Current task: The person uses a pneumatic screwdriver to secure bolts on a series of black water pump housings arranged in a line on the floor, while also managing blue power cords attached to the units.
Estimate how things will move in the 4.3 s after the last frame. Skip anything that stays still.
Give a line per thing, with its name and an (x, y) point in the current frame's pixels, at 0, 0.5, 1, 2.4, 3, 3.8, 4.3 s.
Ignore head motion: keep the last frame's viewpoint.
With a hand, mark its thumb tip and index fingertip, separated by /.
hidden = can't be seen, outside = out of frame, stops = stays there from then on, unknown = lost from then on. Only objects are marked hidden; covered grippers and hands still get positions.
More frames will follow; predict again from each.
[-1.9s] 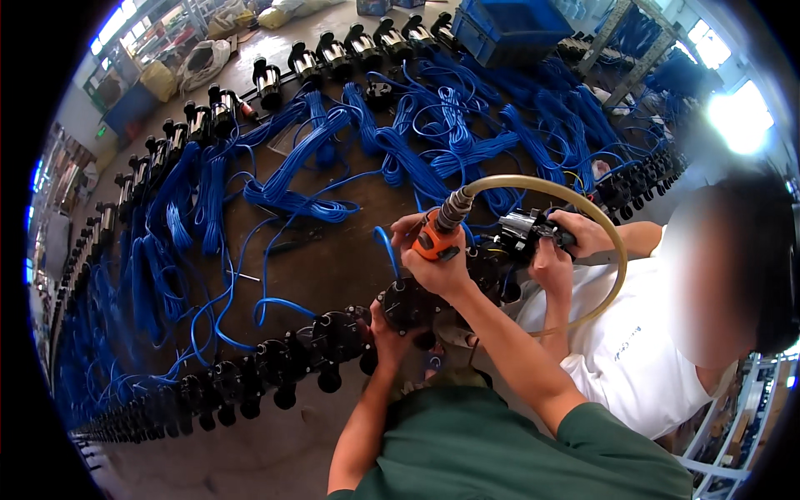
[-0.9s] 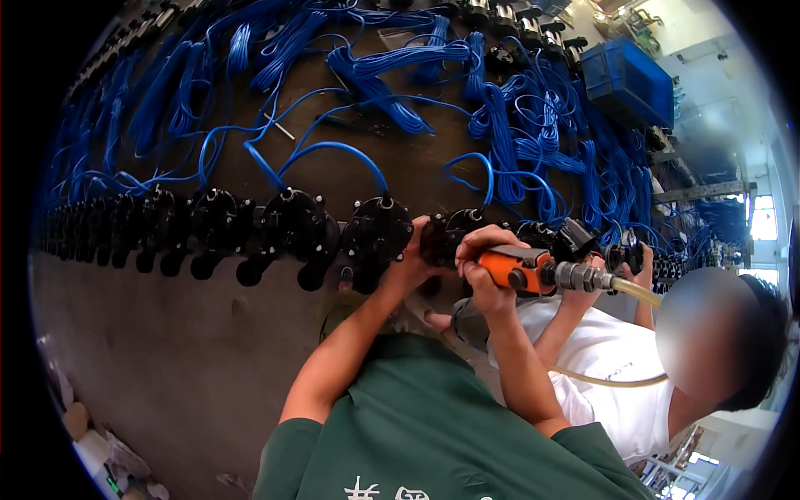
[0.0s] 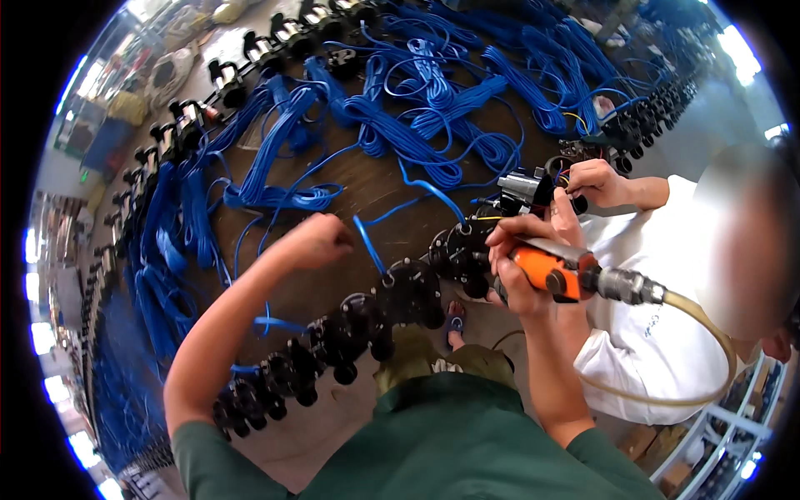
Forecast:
orange pneumatic screwdriver: (550, 270) (551, 277) (477, 250) (553, 255) (574, 235) (559, 216) (567, 224)
left hand: (356, 252)/(352, 247) (431, 258)/(438, 252) (432, 259)/(436, 255) (485, 246)/(489, 240) stops
right hand: (504, 262)/(509, 224) (493, 263)/(514, 230) (439, 238)/(440, 207) (508, 261)/(502, 230) (533, 236)/(531, 204) (523, 222)/(517, 194) (530, 225)/(521, 190)

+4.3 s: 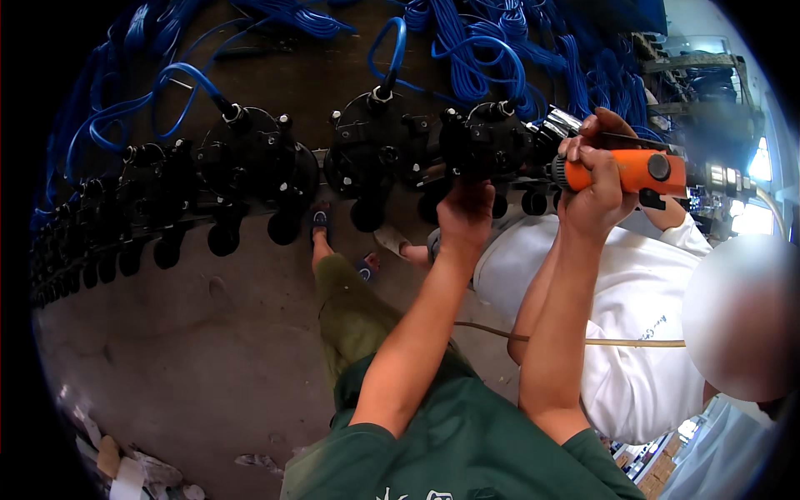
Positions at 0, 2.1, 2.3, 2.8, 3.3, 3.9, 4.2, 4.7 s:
orange pneumatic screwdriver: (628, 171) (547, 146) (536, 158) (681, 166) (643, 110) (604, 129) (666, 142) (558, 110)
left hand: (460, 177)/(465, 166) (414, 185)/(409, 180) (423, 206)/(411, 205) (423, 129)/(436, 129) (439, 152)/(449, 158) (436, 153)/(446, 157) (429, 142)/(452, 147) (411, 163)/(457, 161)
right hand: (586, 148)/(597, 109) (481, 140)/(488, 103) (485, 144)/(498, 103) (625, 131)/(642, 134) (585, 96)/(609, 87) (554, 97)/(568, 90) (599, 106)/(618, 87) (492, 79)/(507, 56)

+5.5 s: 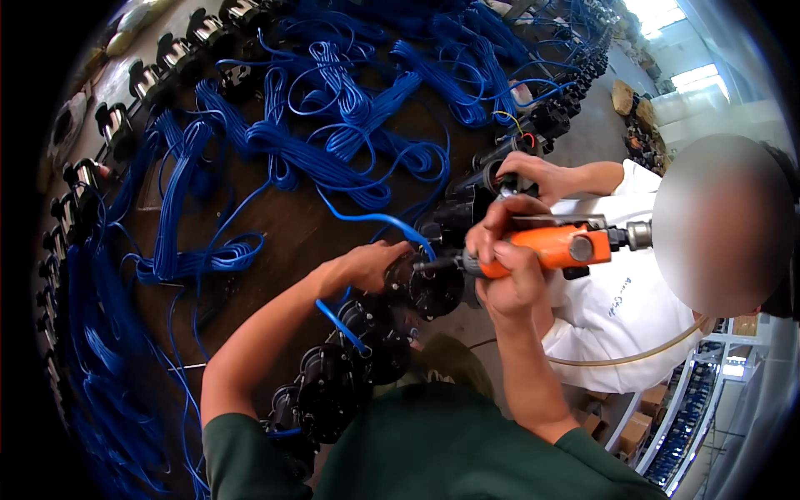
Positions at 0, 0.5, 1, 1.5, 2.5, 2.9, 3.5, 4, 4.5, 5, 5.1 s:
orange pneumatic screwdriver: (552, 245) (503, 240) (509, 354) (480, 331) (516, 284) (523, 261) (585, 316) (589, 417) (599, 446) (608, 429) (606, 425)
left hand: (387, 292)/(410, 254) (391, 288)/(411, 256) (392, 289)/(413, 255) (390, 288)/(409, 256) (380, 292)/(400, 265) (395, 291)/(408, 258) (411, 291)/(431, 261) (330, 285)/(325, 273) (402, 297)/(406, 276) (386, 292)/(384, 279) (391, 290)/(386, 281)
right hand: (511, 250)/(510, 208) (443, 241)/(445, 216) (467, 342)/(474, 314) (423, 317)/(421, 286) (480, 272)/(490, 249) (467, 251)/(472, 217) (530, 295)/(540, 249) (569, 409)/(577, 387) (586, 438)/(594, 429) (597, 424)/(606, 410) (597, 421)/(605, 406)

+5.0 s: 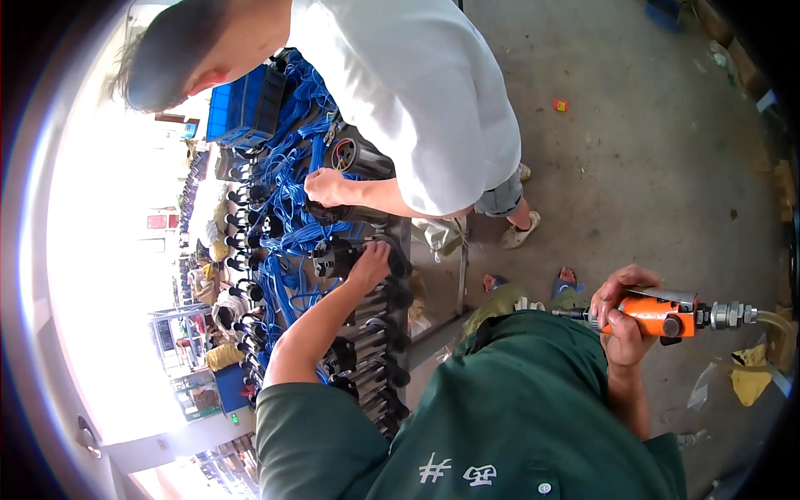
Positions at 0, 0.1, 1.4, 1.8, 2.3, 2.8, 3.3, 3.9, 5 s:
orange pneumatic screwdriver: (652, 314) (658, 304) outside outside (316, 17) (327, 72) (306, 45) (308, 15) (312, 57)
left hand: (378, 265)/(375, 258) (381, 262)/(378, 258) (450, 51)/(445, 58) (444, 63)/(442, 70) (406, 109)/(402, 112) (406, 111)/(404, 115) (380, 60)/(382, 61) (381, 93)/(381, 101) (333, 95)/(334, 99)
right hand: (614, 310)/(624, 274) (622, 302)/(633, 263) outside outside (329, 30)/(314, 40) (341, 80)/(326, 91) (314, 52)/(303, 60) (312, 30)/(298, 35) (316, 62)/(309, 69)

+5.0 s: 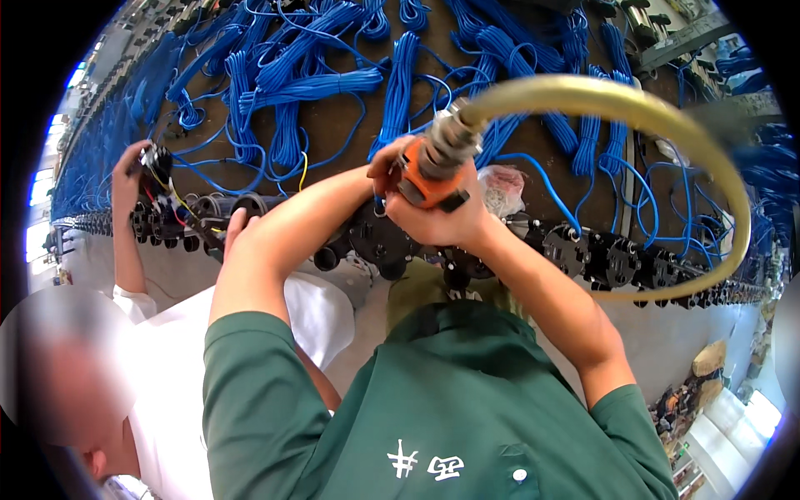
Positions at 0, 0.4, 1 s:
orange pneumatic screwdriver: (429, 175) (395, 160) (381, 181)
left hand: (392, 153)/(385, 154) (410, 174)/(418, 171) (308, 132)/(329, 114)
right hand: (389, 202)/(384, 173) (376, 191)/(367, 161) (370, 208)/(362, 188)

